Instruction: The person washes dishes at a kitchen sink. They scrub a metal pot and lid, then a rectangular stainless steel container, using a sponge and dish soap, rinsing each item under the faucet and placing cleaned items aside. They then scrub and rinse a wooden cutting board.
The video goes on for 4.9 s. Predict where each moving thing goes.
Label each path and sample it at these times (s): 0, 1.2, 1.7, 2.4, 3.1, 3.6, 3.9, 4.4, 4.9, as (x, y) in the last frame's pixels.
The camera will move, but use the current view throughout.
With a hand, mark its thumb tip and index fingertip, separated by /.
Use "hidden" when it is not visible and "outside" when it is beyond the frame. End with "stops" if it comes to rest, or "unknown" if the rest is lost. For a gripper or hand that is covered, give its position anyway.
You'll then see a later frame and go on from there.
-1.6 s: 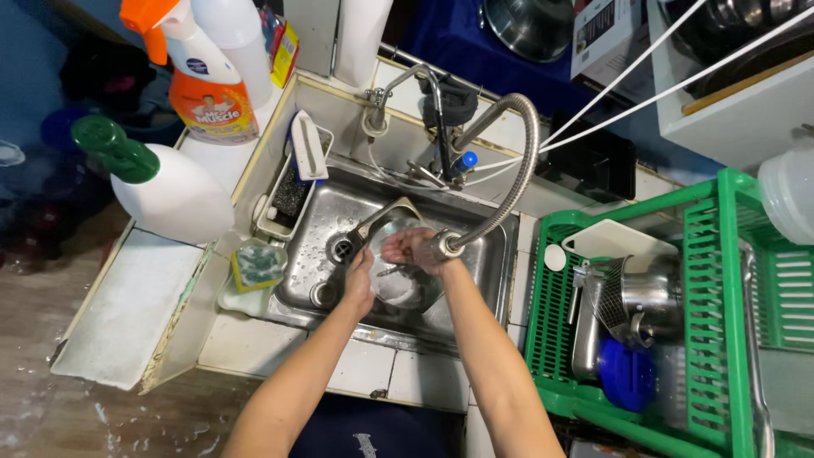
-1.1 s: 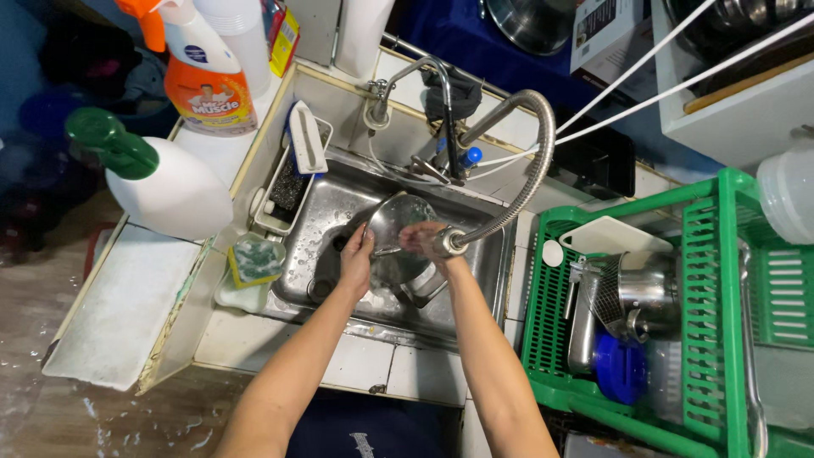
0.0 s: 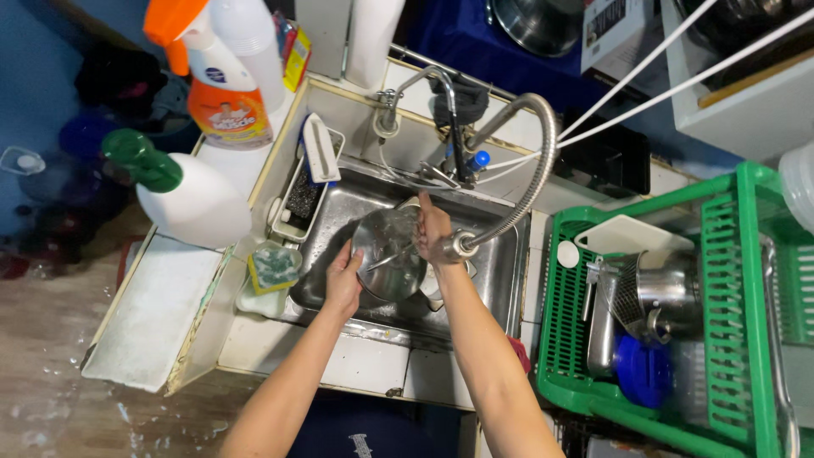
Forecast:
round steel pot lid: (389, 254) (441, 270) (428, 277) (429, 282) (453, 264) (425, 261) (439, 277) (434, 256) (429, 281)
left hand: (360, 252)/(363, 238) (419, 244)/(417, 226) (393, 256)/(396, 261) (408, 269)/(412, 250) (415, 264)/(412, 244) (397, 248)/(395, 229) (399, 288)/(405, 277) (413, 257)/(409, 230) (388, 290)/(386, 279)
right hand: (423, 199)/(423, 223) (471, 290)/(469, 278) (464, 286)/(463, 277) (461, 319)/(461, 304) (483, 284)/(495, 268) (444, 281)/(440, 280) (476, 288)/(480, 278) (453, 281)/(458, 265) (469, 291)/(473, 281)

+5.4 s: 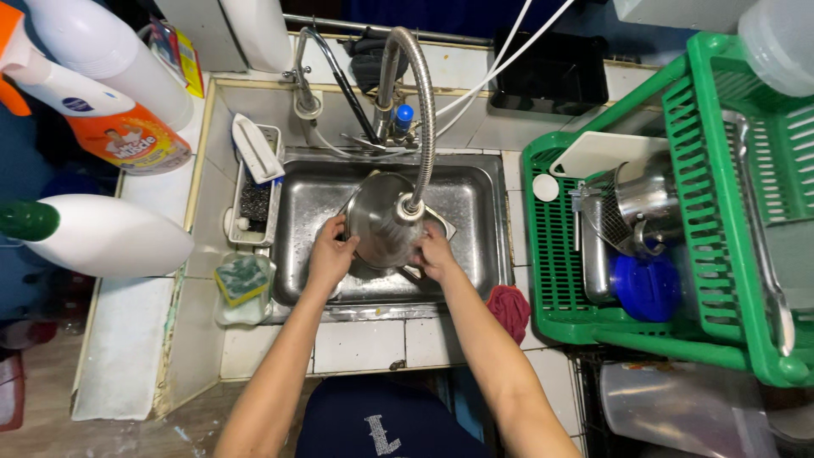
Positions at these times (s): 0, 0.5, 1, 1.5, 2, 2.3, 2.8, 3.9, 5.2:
round steel pot lid: (385, 223) (405, 243) (367, 220) (360, 232) (370, 245) (405, 241) (404, 242) (422, 213) (406, 240)
left hand: (357, 238)/(344, 217) (375, 265)/(368, 253) (343, 252)/(328, 228) (341, 263)/(324, 238) (343, 270)/(325, 244) (377, 254)/(363, 227) (386, 260)/(378, 228) (371, 203)/(397, 204) (366, 228)/(379, 212)
right hand: (412, 239)/(411, 220) (444, 245)/(447, 223) (403, 202)/(399, 193) (370, 168)/(378, 192) (356, 216)/(354, 225) (385, 221)/(378, 213) (382, 203)/(372, 196) (457, 227)/(459, 207) (454, 247)/(456, 223)

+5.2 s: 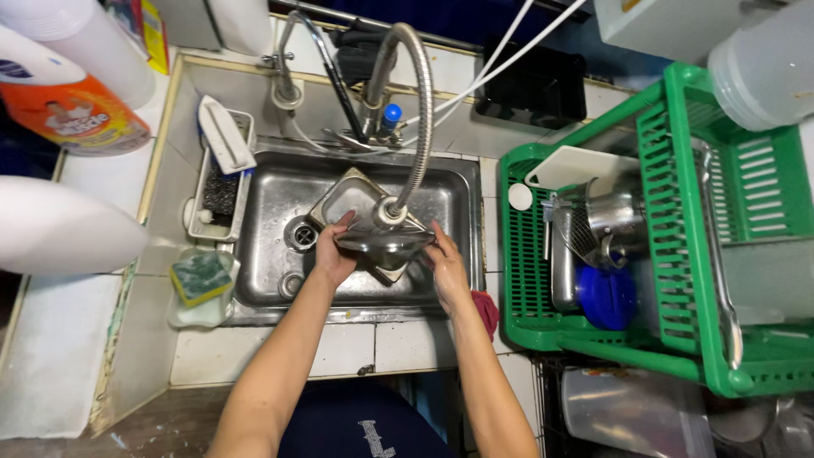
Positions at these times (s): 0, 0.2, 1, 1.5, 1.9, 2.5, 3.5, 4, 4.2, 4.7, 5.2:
round steel pot lid: (384, 242) (389, 252) (378, 233) (514, 256) (518, 265) stops
rectangular stainless steel container: (364, 216) (364, 216) (364, 216) (393, 233) (377, 229) (373, 251) (327, 230) (335, 222) (359, 249) (360, 241) (305, 244)
left hand: (342, 226)/(356, 210) (346, 229)/(360, 198) (331, 213)/(342, 208) (351, 221)/(345, 211) (384, 256)/(384, 265) (368, 260)/(372, 267) (335, 271)/(320, 266) (341, 258)/(326, 252) (362, 280)/(347, 275) (363, 267)/(350, 264) (336, 251)/(349, 255)
right hand: (431, 251)/(435, 226) (441, 254)/(433, 237) (404, 260)/(419, 235) (518, 295)/(500, 287) (518, 286)/(505, 280) (478, 294)/(476, 283) (422, 329)/(418, 317) (416, 315)/(413, 304) (419, 323)/(417, 312) (407, 316)/(403, 305) (373, 130)/(336, 128)

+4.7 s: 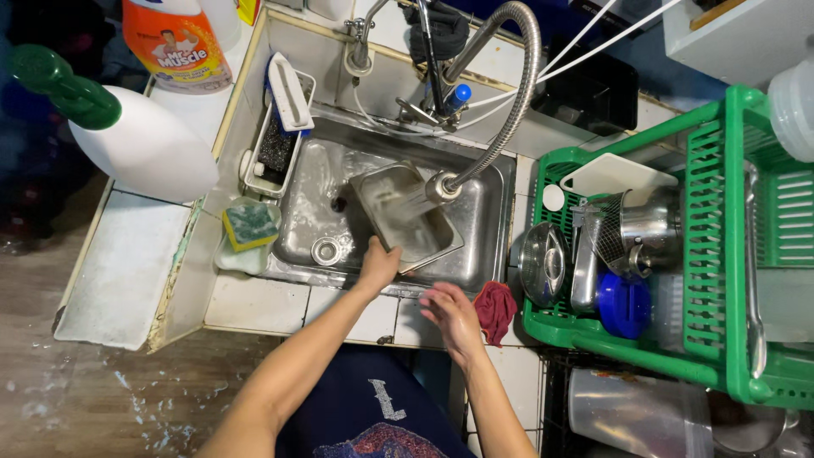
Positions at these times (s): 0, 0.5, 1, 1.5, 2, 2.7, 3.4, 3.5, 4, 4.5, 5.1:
rectangular stainless steel container: (406, 216) (366, 208) (374, 225) (386, 242) (376, 241) (374, 258) (375, 254) stops
yellow and green sponge: (251, 225) (251, 225) (251, 225) (244, 221) (267, 213) (355, 227) (356, 228) (353, 234) (362, 228) (345, 288) (350, 217)
left hand: (398, 244)/(385, 240) (377, 224)/(389, 230) (362, 249)/(363, 256) (358, 280)/(359, 281) (342, 295)/(344, 286) (336, 289)/(328, 246) (337, 284)/(331, 241) (337, 284)/(329, 240) (333, 285)/(328, 246) (342, 267)/(325, 240) (353, 267)/(337, 242)
right hand: (439, 295)/(434, 284) (437, 111)/(403, 104) (410, 114)/(391, 117) (258, 229)/(250, 216) (261, 233)/(256, 231) (358, 240)/(355, 221) (360, 234)/(355, 216) (352, 241)/(350, 226) (366, 237)/(360, 223) (344, 295)/(334, 278) (351, 210)/(351, 208)

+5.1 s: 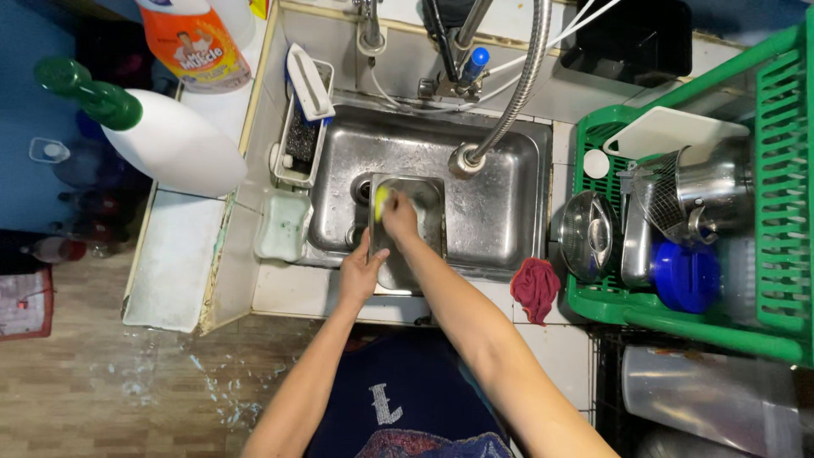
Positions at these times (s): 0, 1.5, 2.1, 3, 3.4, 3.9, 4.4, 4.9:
rectangular stainless steel container: (407, 233) (406, 227) (419, 229) (426, 232) (429, 230) (408, 232) (398, 236) (394, 235)
yellow and green sponge: (383, 201) (381, 250) (435, 239) (445, 245) (424, 229) (397, 208) (386, 232) (375, 254)
left hand: (389, 250)/(372, 227) (369, 216)/(372, 208) (384, 246)/(384, 209) (394, 247)/(401, 209) (391, 249)/(399, 210) (372, 257)/(370, 220) (364, 267)/(357, 234) (367, 256)/(352, 229)
right hand: (383, 194)/(383, 192) (380, 248)/(380, 248) (454, 248)/(441, 238) (456, 252)/(443, 244) (424, 285)/(415, 280) (400, 202)/(397, 196) (393, 271)/(391, 264) (369, 261)/(366, 238)

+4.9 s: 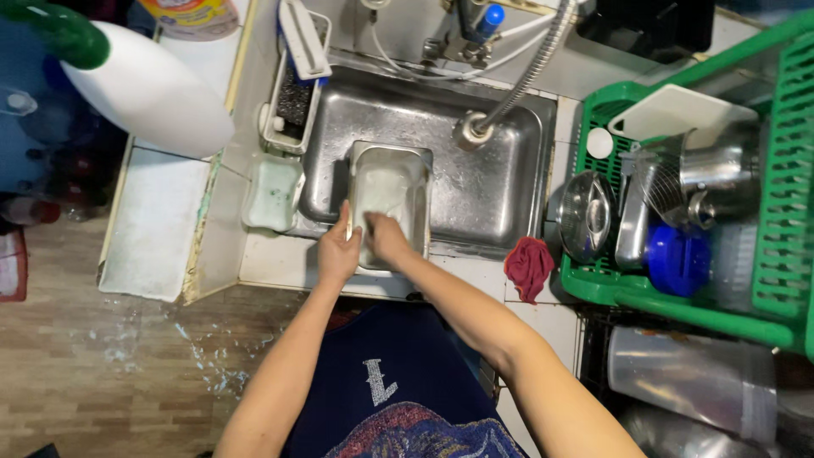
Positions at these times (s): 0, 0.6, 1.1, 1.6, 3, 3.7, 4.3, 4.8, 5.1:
yellow and green sponge: (369, 226) (368, 169) (370, 196) (371, 220) (416, 205) (359, 180) (422, 163) (368, 161) (366, 185)
left hand: (360, 227)/(346, 199) (359, 232)/(348, 205) (359, 235)/(350, 200) (359, 229)/(350, 195) (359, 224)/(358, 187) (360, 228)/(359, 199) (360, 232)/(357, 202) (357, 233)/(352, 204) (354, 234)/(348, 204)
right hand: (362, 233)/(360, 209) (361, 178)/(367, 160) (389, 245)/(391, 242) (369, 217)/(370, 209) (426, 207)/(424, 194) (376, 188)/(361, 180) (432, 167)/(428, 156) (374, 165)/(375, 149) (366, 196)/(367, 189)

